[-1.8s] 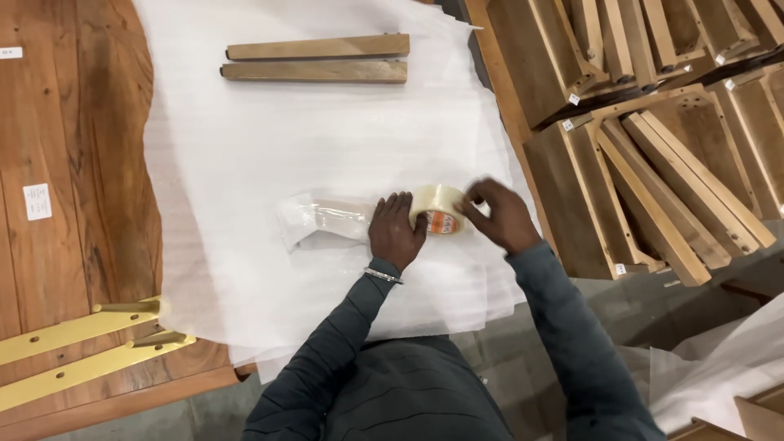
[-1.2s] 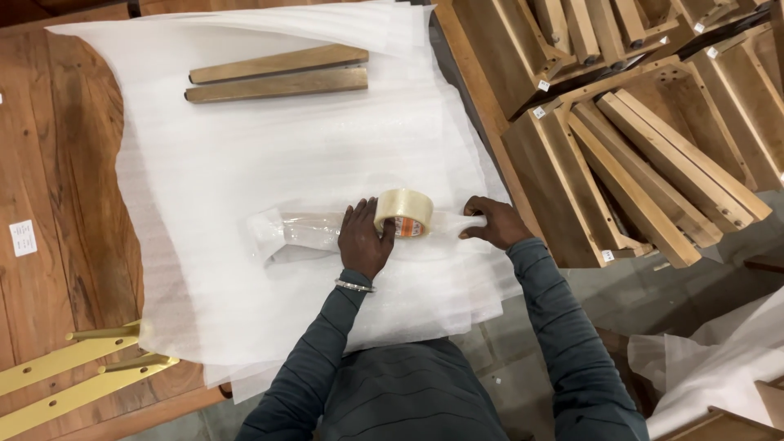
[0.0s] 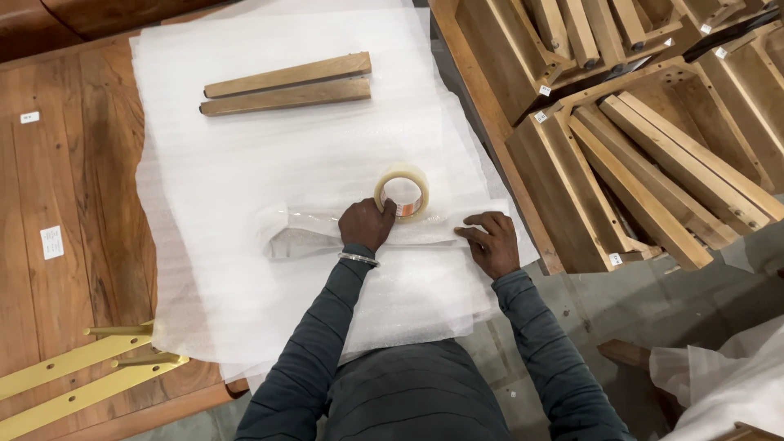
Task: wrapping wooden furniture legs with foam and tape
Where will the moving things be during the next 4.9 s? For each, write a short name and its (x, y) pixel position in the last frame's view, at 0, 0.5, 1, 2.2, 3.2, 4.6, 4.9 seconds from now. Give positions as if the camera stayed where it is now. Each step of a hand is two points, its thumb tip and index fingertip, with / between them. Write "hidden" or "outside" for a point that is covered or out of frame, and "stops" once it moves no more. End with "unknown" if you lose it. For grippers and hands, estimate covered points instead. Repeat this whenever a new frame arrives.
roll of clear tape: (402, 194) (403, 208) (404, 211) (405, 211) (412, 215) (488, 233) (481, 234)
left hand: (392, 200)/(378, 217) (389, 212)/(381, 206) (389, 215)/(383, 206) (390, 216)/(381, 206) (397, 218)/(387, 203) (450, 269)/(443, 236) (455, 259)/(448, 243)
right hand: (473, 238)/(458, 232) (456, 234)/(459, 229) (468, 222)/(465, 229) (460, 233)/(499, 221) (444, 187)/(430, 198) (464, 236)/(466, 232) (465, 237)/(466, 232)

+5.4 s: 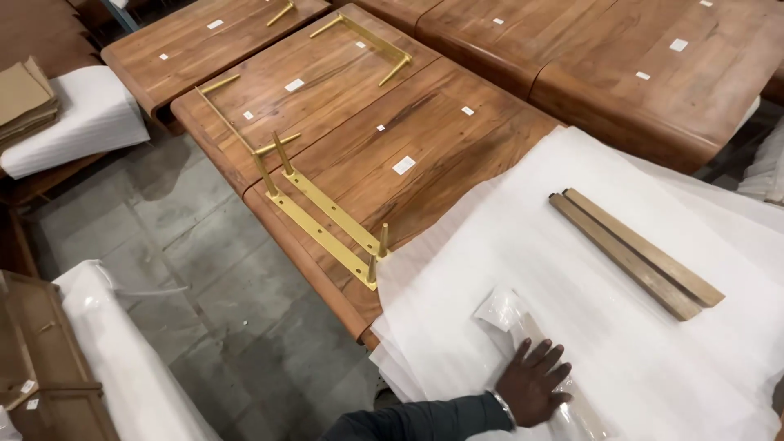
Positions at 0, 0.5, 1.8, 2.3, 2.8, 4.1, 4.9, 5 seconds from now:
foam-wrapped taped leg bundle: (543, 367) (566, 387) (537, 391) (541, 362) (558, 369) (582, 330) (598, 266) (592, 260)
white foam wrapping sheet: (447, 374) (447, 374) (447, 374) (447, 374) (447, 374) (447, 374) (504, 368) (505, 365)
left hand: (573, 402)/(574, 376) outside outside outside (494, 403)/(512, 346) (438, 381)/(469, 366) (450, 410)/(462, 399) (451, 412)/(460, 402)

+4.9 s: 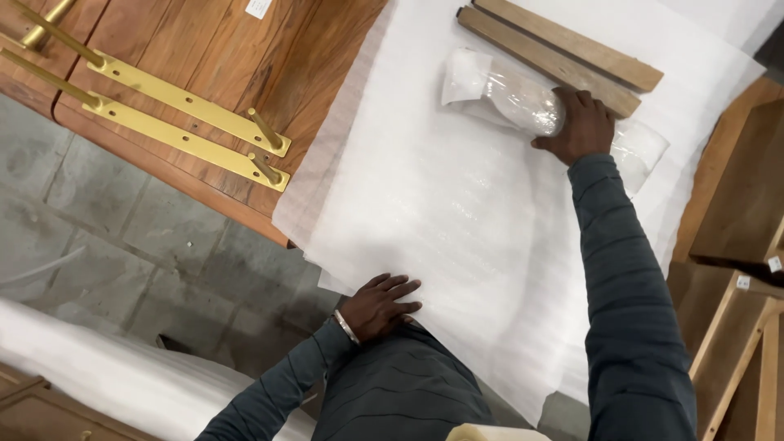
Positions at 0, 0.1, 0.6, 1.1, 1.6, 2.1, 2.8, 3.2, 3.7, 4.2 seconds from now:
foam-wrapped taped leg bundle: (551, 116) (543, 106) (531, 137) stops
tapered wooden leg: (548, 61) (548, 61) (543, 60) (411, 272) (413, 272) (506, 294) (470, 278) (411, 286) (411, 294) (415, 285)
white foam wrapping sheet: (447, 300) (448, 296) (452, 316) (407, 305) (390, 323) (382, 329) (380, 330) (375, 328) (378, 328) (385, 309)
left hand: (409, 319)/(419, 302) (409, 320)/(418, 304) (402, 331)/(412, 311) (379, 314)/(387, 297) (375, 312)/(383, 307) (374, 310)/(380, 303) (369, 306)/(375, 297) (370, 301)/(375, 295) (371, 293)/(374, 287) (393, 251)/(389, 247)
right hand: (533, 150)/(558, 92) (528, 134)/(553, 85) (547, 84)/(569, 58) (425, 289)/(434, 262) (423, 297)/(426, 262) (455, 281)/(471, 273) (460, 276)/(466, 256) (391, 284)/(408, 266) (394, 291)/(405, 270) (390, 285)/(400, 264)

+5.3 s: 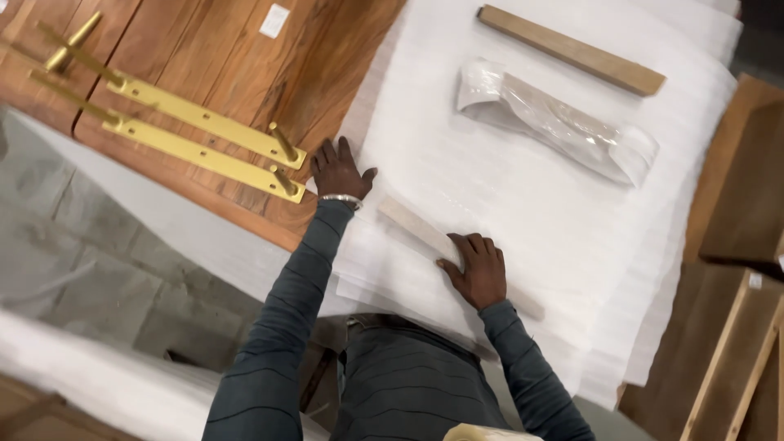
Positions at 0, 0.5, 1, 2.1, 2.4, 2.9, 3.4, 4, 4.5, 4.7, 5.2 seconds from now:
white foam wrapping sheet: (453, 260) (445, 259) (444, 261) (428, 259) (425, 263) (448, 261) (450, 257) (459, 265) (466, 262) stops
left hand: (373, 170)/(345, 141) (349, 173)/(332, 163) (348, 160)/(344, 159) (370, 153)/(362, 177) (368, 151)/(362, 176) (366, 149)/(361, 174) (361, 146)/(357, 177) (365, 144)/(360, 174) (379, 152)/(355, 148) (452, 252)/(455, 221) (455, 271)/(468, 252)
right hand: (436, 264)/(450, 237) (400, 182)/(399, 155) (352, 159)/(347, 144) (383, 182)/(370, 167) (379, 186)/(371, 174) (467, 233)/(457, 225) (445, 223)/(434, 209) (554, 294)/(529, 275) (654, 350)/(650, 336) (552, 298)/(550, 286) (531, 324)/(544, 304)

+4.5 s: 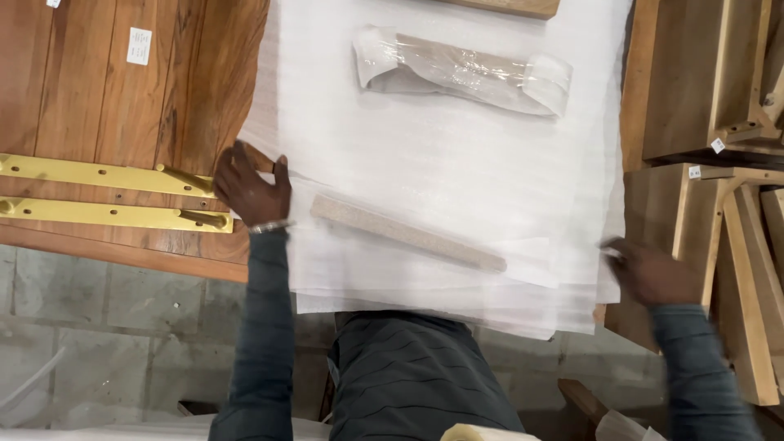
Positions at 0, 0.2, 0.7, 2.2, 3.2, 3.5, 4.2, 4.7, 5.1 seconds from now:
roll of clear tape: (488, 434) (488, 434) (488, 434) (488, 434) (488, 434) (488, 434) (456, 347) (435, 285) (438, 280)
tapered wooden leg: (407, 233) (412, 237) (414, 237) (413, 231) (426, 242) (434, 221) (432, 216) (449, 223) (452, 225)
white foam wrapping sheet: (407, 235) (413, 238) (413, 238) (409, 234) (425, 246) (433, 225) (431, 219) (446, 224) (448, 228)
left hand: (281, 153)/(254, 157) (386, 232)/(377, 201) (399, 247)/(405, 225) (406, 244)/(403, 221) (407, 247)/(400, 243) (414, 241)/(407, 238) (417, 244)/(410, 237) (419, 259)/(415, 224) (422, 264)/(431, 206)
right hand: (606, 261)/(601, 249) (497, 244)/(493, 233) (487, 275)/(494, 251) (431, 222)/(433, 221) (441, 254)/(435, 242) (462, 321)/(473, 301) unknown

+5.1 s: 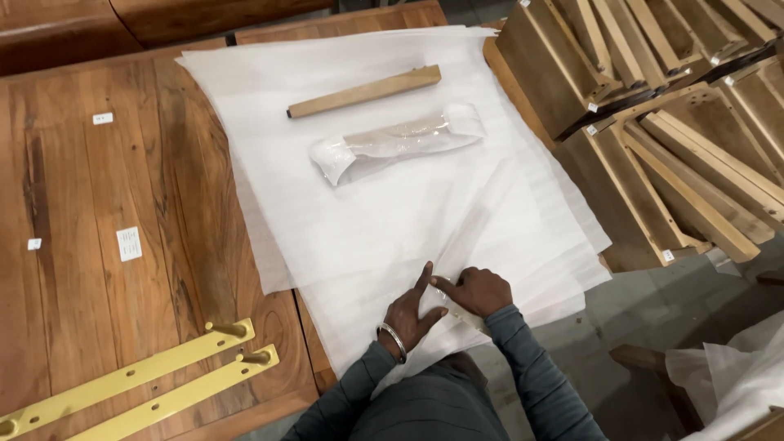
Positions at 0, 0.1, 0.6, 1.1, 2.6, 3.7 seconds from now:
roll of clear tape: (468, 314) (466, 315) (467, 317) (464, 283) (451, 262) (472, 257)
tapered wooden leg: (447, 272) (446, 272) (441, 272) (431, 258) (403, 245) (403, 254)
white foam wrapping sheet: (447, 272) (446, 272) (441, 272) (431, 258) (403, 245) (403, 254)
left hand: (447, 311)/(425, 261) (447, 309)/(428, 262) (443, 310)/(432, 272) (425, 277)/(424, 253) (420, 251)/(420, 235) (422, 247)/(423, 250)
right hand: (431, 283)/(464, 294) (431, 283)/(463, 295) (443, 267)/(455, 291) (451, 280)/(453, 269) (425, 253)/(429, 240) (431, 257)/(432, 256)

